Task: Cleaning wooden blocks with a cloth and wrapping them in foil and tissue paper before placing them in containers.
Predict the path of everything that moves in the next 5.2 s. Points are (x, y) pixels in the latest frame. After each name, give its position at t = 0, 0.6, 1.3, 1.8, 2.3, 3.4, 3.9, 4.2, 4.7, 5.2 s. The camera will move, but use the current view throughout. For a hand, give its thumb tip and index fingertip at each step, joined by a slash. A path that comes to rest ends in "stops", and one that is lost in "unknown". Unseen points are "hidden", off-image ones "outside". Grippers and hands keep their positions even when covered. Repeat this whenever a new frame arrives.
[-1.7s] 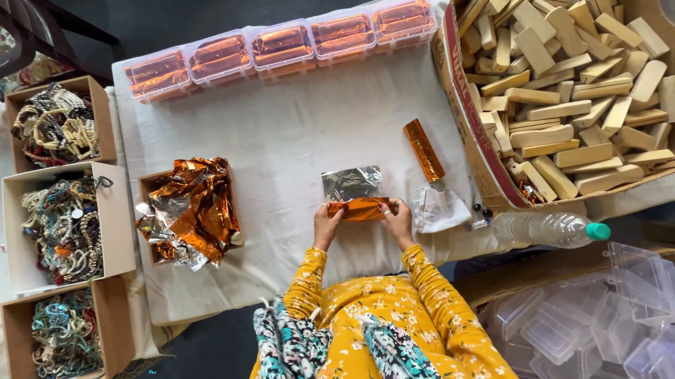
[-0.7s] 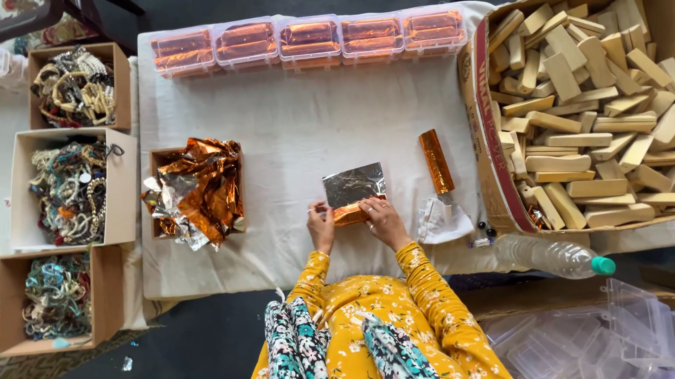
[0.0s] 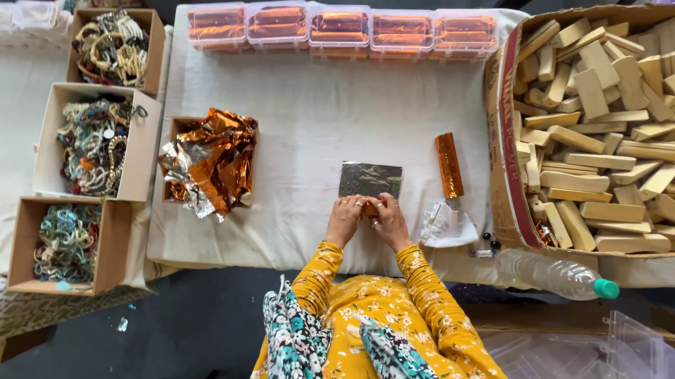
block wrapped in copper foil: (368, 204) (374, 210) (371, 207) (369, 203) (368, 198) (373, 187) (374, 187) stops
left hand: (360, 213)/(365, 199) (358, 213)/(366, 203) (364, 217)/(364, 202) (362, 205)/(356, 196) (357, 193)/(352, 186) (369, 199)/(369, 181) (369, 197)/(370, 186) (370, 197)/(372, 184) (370, 196)/(369, 184) (367, 202)/(369, 187)
right hand: (373, 217)/(370, 197) (399, 226)/(411, 217) (376, 218)/(379, 203) (379, 209)/(386, 201) (379, 197)/(393, 193) (377, 195)/(380, 184) (380, 193)/(380, 181) (380, 192)/(381, 179) (383, 191)/(389, 171) (379, 196)/(382, 187)

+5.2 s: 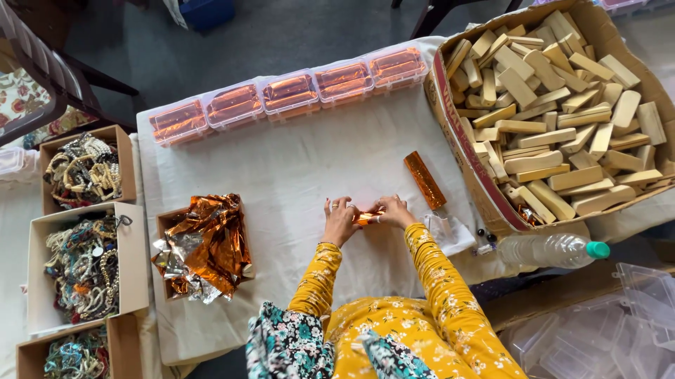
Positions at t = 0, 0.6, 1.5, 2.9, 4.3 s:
block wrapped in copper foil: (366, 218) (370, 216) (365, 231) (370, 240) (369, 218)
left hand: (361, 229)/(359, 215) (362, 225)/(362, 213) (359, 240)/(358, 227) (363, 252)/(363, 237) (360, 222)/(359, 218)
right hand: (370, 220)/(370, 212) (429, 262)/(434, 237) (655, 332)/outside (657, 378)/(658, 362) (385, 197)/(387, 188)

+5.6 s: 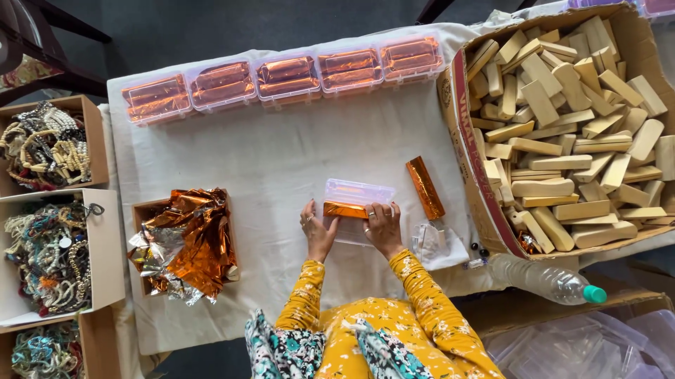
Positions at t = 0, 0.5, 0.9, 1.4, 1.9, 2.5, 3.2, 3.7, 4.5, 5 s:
block wrapped in copper foil: (425, 188) (425, 188) (425, 188) (418, 180) (418, 184) (410, 193) (350, 228) stops
left hand: (335, 218)/(314, 200) (330, 230)/(319, 207) (334, 236)/(317, 222) (325, 255)/(307, 243) (326, 259)/(311, 247) (328, 262)/(313, 251) (332, 253)/(318, 240) (339, 243)/(330, 230) (343, 244)/(342, 224) (341, 229)/(318, 207)
right hand: (366, 221)/(366, 206) (366, 221)/(366, 208) (406, 194)/(419, 182) (421, 187)/(427, 182) (423, 182)/(430, 176) (412, 190)/(418, 187) (358, 223)/(357, 218) (359, 221)/(358, 216) (379, 221)/(389, 214) (386, 199)/(396, 184)

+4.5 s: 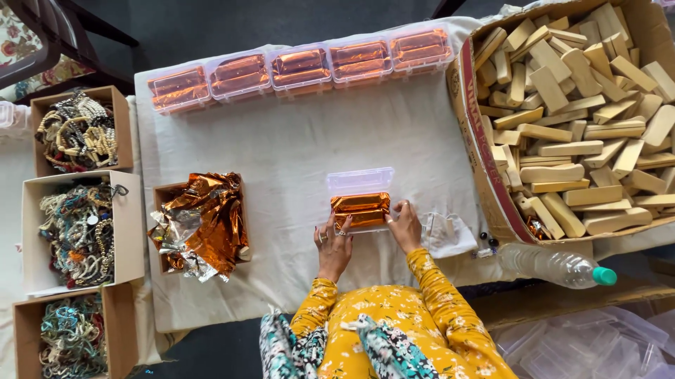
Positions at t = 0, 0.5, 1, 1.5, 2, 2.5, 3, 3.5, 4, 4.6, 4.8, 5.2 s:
block wrapped in copper foil: (360, 203) (360, 203) (360, 203) (360, 203) (374, 161) (426, 33) stops
block wrapped in copper foil: (361, 219) (362, 219) (362, 219) (362, 219) (374, 169) (424, 44) stops
clear plastic lidded container: (361, 205) (361, 205) (361, 216) (360, 210) (375, 162) (425, 37) stops
left hand: (350, 237)/(349, 217) (348, 221)/(326, 198) (355, 244)/(348, 224) (349, 232)/(331, 219) (354, 235)/(338, 214) (354, 234)/(340, 211) (353, 239)/(339, 215) stops
right hand: (386, 215)/(396, 209) (392, 191)/(403, 178) (382, 241)/(377, 222) (375, 242)/(371, 213) (388, 178)/(383, 170) (426, 71)/(424, 52) (425, 70)/(422, 51) (319, 105)/(311, 65) (318, 87)/(304, 67) (349, 156)/(351, 132) (349, 129)/(363, 102) (350, 117)/(363, 86)

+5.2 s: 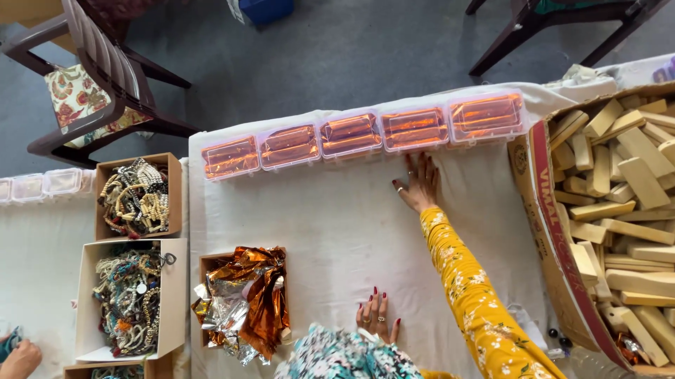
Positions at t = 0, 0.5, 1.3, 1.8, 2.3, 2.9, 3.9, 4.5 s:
pale wooden block: hidden hidden hidden hidden hidden (491, 308) (410, 356) (388, 344)
pale wooden block: hidden hidden hidden hidden hidden (488, 292) (524, 316) (654, 255)
left hand: (397, 321)/(383, 296) (398, 320)/(382, 295) (394, 332)/(384, 311) (399, 347)/(388, 327) (400, 350)/(392, 331) (388, 338)/(387, 319) (413, 336)/(424, 331) (387, 323)/(396, 318)
right hand: (394, 183)/(410, 151) (403, 210)/(421, 181) (459, 308)/(458, 289) (589, 199)/(630, 181) (589, 200)/(618, 189) (513, 323)/(526, 315) (563, 336)/(517, 310) (599, 263)/(610, 258)

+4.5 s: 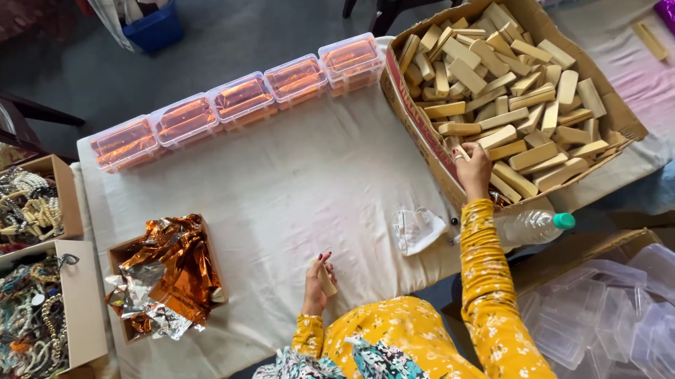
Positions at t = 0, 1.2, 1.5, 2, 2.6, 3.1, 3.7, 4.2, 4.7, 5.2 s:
pale wooden block: (327, 280) (328, 279) (294, 264) (273, 253) stops
pale wooden block: (462, 155) (368, 210) (350, 227) (347, 222) (340, 225) (312, 229) (327, 222) (341, 215) (327, 205) (304, 189)
white cloth: (419, 230) (419, 230) (419, 230) (424, 222) (423, 221) (322, 236) (310, 235) (316, 219) (309, 200) (295, 219)
left hand: (320, 258)/(329, 254) (315, 259)/(326, 254) (294, 257)/(279, 249) (325, 233)/(312, 209) (341, 240)/(327, 229) (312, 228)/(312, 220) (312, 218)/(312, 194) (321, 217)/(335, 199) (309, 193)/(313, 171) (299, 196)/(298, 167)
right hand: (456, 150)/(463, 146) (383, 211)/(384, 206) (367, 234)/(367, 225) (408, 228)/(416, 209) (418, 225)/(419, 206) (325, 232)/(318, 215) (322, 227)/(313, 197) (331, 200)/(329, 159) (323, 188)/(318, 157) (321, 213)/(309, 205)

